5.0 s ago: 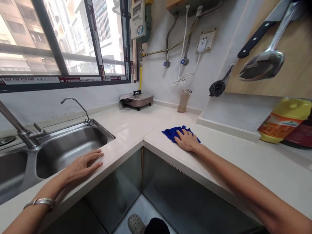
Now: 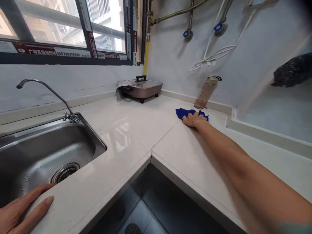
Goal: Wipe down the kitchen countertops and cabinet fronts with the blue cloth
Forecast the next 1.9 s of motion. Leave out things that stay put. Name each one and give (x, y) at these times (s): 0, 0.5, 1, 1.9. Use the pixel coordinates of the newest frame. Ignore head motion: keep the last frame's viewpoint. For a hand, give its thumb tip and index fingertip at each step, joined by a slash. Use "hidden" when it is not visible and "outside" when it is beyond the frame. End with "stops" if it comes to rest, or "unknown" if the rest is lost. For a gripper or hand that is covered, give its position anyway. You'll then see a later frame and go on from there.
blue cloth: (190, 115) (137, 118) (125, 146) (102, 131)
right hand: (183, 117)/(190, 116) (133, 122)/(137, 117) (125, 158)/(125, 142) (95, 137)/(96, 128)

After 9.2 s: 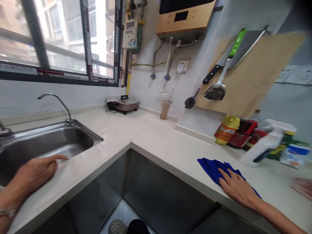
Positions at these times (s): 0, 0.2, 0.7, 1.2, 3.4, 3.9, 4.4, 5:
blue cloth: (222, 172) (194, 159) (150, 138) (117, 141) hidden hidden (81, 173) (121, 146)
left hand: (54, 161)/(64, 160) (60, 166)/(71, 166) outside/(0, 219) outside/(5, 217) unknown
right hand: (218, 177)/(217, 169) (192, 165)/(192, 157) (145, 142)/(148, 140) (111, 148)/(114, 141) unknown

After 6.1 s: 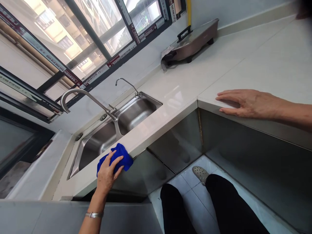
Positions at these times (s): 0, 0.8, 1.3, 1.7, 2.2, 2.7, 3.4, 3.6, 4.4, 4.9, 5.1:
blue cloth: (115, 161) (97, 175) (135, 142) (164, 120) (179, 106) (145, 136) (100, 172) (97, 175) (136, 146) (165, 121) (170, 115)
left hand: (120, 165)/(121, 157) (102, 178)/(99, 164) (145, 148)/(140, 131) (176, 123)/(172, 107) (193, 109)/(189, 93) (155, 142)/(152, 125) (106, 178)/(104, 162) (103, 179)/(100, 164) (147, 149)/(143, 135) (180, 123)/(174, 108) (184, 113)/(178, 103)

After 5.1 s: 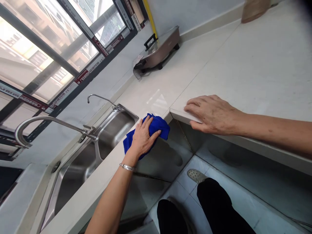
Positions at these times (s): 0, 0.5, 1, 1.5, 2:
blue cloth: (146, 135) (145, 123) (143, 115) (137, 136) (123, 163)
left hand: (160, 131)/(153, 118) (155, 114)/(150, 108) (150, 107)/(144, 104) (147, 128)/(141, 120) (136, 161)/(133, 144)

